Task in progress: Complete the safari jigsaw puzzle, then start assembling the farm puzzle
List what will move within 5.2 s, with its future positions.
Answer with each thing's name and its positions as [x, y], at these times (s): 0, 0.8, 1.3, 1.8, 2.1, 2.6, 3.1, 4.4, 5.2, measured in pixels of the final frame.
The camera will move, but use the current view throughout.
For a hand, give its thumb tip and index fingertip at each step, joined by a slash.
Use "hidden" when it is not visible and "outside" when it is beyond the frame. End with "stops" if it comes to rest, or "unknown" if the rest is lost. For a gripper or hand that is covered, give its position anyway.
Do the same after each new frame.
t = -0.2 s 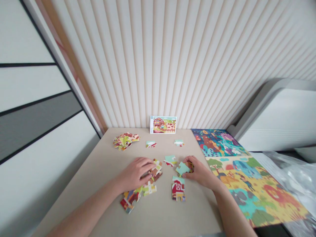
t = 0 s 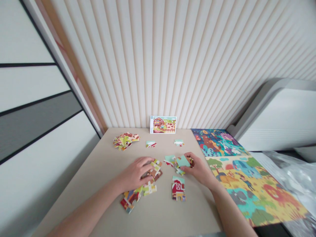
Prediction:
light blue sky puzzle piece: [183, 161] [175, 159] [178, 156] [178, 153] [180, 152] [172, 158] [155, 159] [139, 148] [139, 147]
red barn puzzle piece: [178, 188] [178, 188] [178, 188] [178, 188] [178, 188] [178, 188] [178, 188] [182, 182] [165, 170]
white fence corner puzzle piece: [156, 167] [154, 170] [151, 164] [147, 158] [147, 156] [152, 163] hidden hidden hidden
left hand: [151, 176]/[155, 172] [153, 179]/[158, 161] [151, 171]/[156, 157] [154, 162]/[152, 152] [152, 160]/[150, 152] [159, 170]/[159, 154] [155, 167]/[154, 153] [141, 153]/[137, 143] [140, 151]/[138, 144]
right hand: [182, 168]/[184, 160] [177, 164]/[174, 154] [179, 161]/[177, 153] [178, 158]/[177, 150] [180, 157]/[179, 149] [172, 164]/[169, 154] [175, 170]/[171, 155] [182, 191]/[181, 175] [158, 172]/[155, 162]

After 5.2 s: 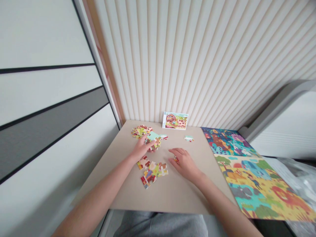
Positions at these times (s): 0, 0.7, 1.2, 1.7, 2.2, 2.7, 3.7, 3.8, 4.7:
light blue sky puzzle piece: [154, 138] [157, 150] [154, 138] [163, 151] [164, 155] [164, 156] stops
red barn puzzle piece: [176, 159] hidden hidden hidden hidden hidden [181, 161] [181, 161] [181, 151]
white fence corner puzzle piece: hidden hidden hidden hidden [160, 144] [168, 153] [210, 184] [210, 186] hidden
brown corner puzzle piece with pig: hidden hidden hidden hidden hidden [157, 152] [145, 156] [144, 159] [132, 166]
left hand: [156, 140]/[153, 135] [161, 157]/[162, 148] [153, 140]/[151, 138] [163, 154]/[164, 145] [161, 150]/[163, 140] [163, 156]/[163, 154] [149, 151]/[148, 153] [146, 153]/[146, 153] [136, 166]/[134, 157]
right hand: [171, 159]/[168, 151] [170, 154]/[169, 146] [167, 161]/[163, 157] [167, 153]/[167, 145] [168, 155]/[168, 144] [167, 154]/[166, 146] [214, 182]/[210, 171] [210, 179]/[205, 169] [176, 153]/[177, 146]

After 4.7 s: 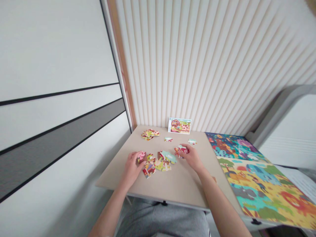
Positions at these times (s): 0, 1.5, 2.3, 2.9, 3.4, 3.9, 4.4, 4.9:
light blue sky puzzle piece: [169, 157] [165, 155] [168, 168] [166, 173] [170, 167] [171, 161] hidden hidden
red barn puzzle piece: [183, 150] [176, 158] [175, 162] [174, 164] [176, 159] [178, 156] [180, 158] [176, 158]
brown corner puzzle piece with pig: [141, 157] [138, 155] [138, 155] [138, 155] [138, 155] [138, 155] [138, 155] [136, 151]
left hand: [144, 160]/[143, 153] [167, 161]/[166, 158] [167, 166]/[163, 154] [166, 164]/[165, 156] [169, 170]/[163, 152] [169, 169]/[167, 154] [142, 158]/[139, 153] [138, 154]/[138, 146]
right hand: [178, 151]/[180, 146] [172, 158]/[168, 156] [173, 155]/[170, 159] [171, 160]/[169, 159] [173, 156]/[172, 157] [176, 153]/[174, 152] [177, 152]/[179, 146] [172, 161]/[172, 156]

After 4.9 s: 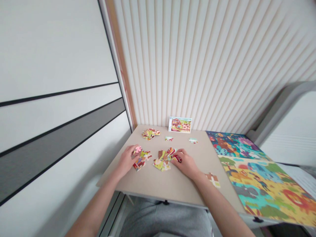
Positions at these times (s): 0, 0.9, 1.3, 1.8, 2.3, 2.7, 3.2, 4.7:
light blue sky puzzle piece: hidden hidden hidden hidden [158, 154] [154, 156] [153, 156] [147, 150]
red barn puzzle piece: [177, 157] [172, 155] [173, 154] [165, 153] [167, 156] [166, 155] [163, 154] [163, 154]
brown corner puzzle piece with pig: [137, 151] [177, 181] [175, 179] [171, 179] stops
left hand: [139, 154]/[139, 145] [176, 183]/[179, 184] [173, 181]/[177, 177] [159, 165]/[162, 156] [150, 161]/[154, 155] [150, 162]/[153, 156] [148, 160]/[151, 156] [144, 154]/[142, 147]
right hand: [173, 161]/[173, 156] [180, 152]/[177, 152] [174, 162]/[175, 151] [168, 160]/[164, 153] [170, 161]/[169, 153] [173, 158]/[170, 155] [173, 163]/[168, 158] [171, 172]/[167, 162]

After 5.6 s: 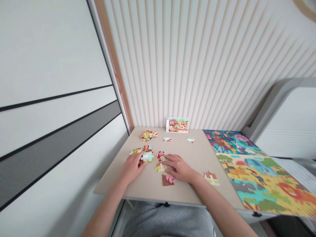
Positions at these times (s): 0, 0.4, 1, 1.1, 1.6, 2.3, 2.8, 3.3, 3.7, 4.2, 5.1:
light blue sky puzzle piece: [148, 157] [140, 153] [141, 153] [142, 153] [147, 158] stops
pink pig puzzle piece: hidden [161, 154] [163, 150] [168, 149] [169, 153] [170, 154] [180, 176] [177, 178] stops
white fence edge puzzle piece: [160, 167] [160, 167] [160, 167] [160, 167] [160, 167] [160, 167] [160, 167] [160, 167] [160, 167] [162, 165] [199, 180]
left hand: [145, 162]/[145, 154] [140, 158]/[138, 152] [141, 159]/[139, 153] [141, 159]/[140, 153] [145, 163]/[145, 156] [144, 164]/[147, 156] [164, 191]/[173, 185] [161, 190]/[171, 183] [160, 190]/[171, 182] [155, 171]/[160, 163] [197, 185]/[200, 178]
right hand: [168, 171]/[162, 163] [160, 160]/[158, 156] [163, 152]/[165, 150] [169, 150]/[171, 149] [172, 152]/[172, 152] [173, 152]/[172, 149] [184, 175]/[182, 167] [179, 183]/[173, 176] [176, 184]/[174, 181] [206, 185]/[202, 179] [219, 184]/[216, 173]

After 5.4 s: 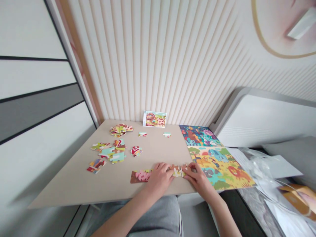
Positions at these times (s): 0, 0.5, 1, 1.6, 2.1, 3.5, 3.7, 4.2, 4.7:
red and purple puzzle piece: [96, 165] [96, 165] [96, 165] [96, 165] [96, 165] hidden [85, 169] [84, 169] [83, 169]
left hand: [175, 177]/[175, 174] [174, 177]/[177, 174] [175, 177]/[177, 175] [174, 178]/[175, 176] [127, 157]/[130, 150] [104, 159]/[108, 150] [95, 167]/[98, 159] [102, 159]/[103, 148] [120, 155]/[125, 155]
right hand: [187, 176]/[182, 170] [185, 175]/[181, 170] [186, 177]/[181, 170] [189, 175]/[185, 167] [190, 177]/[187, 170] stops

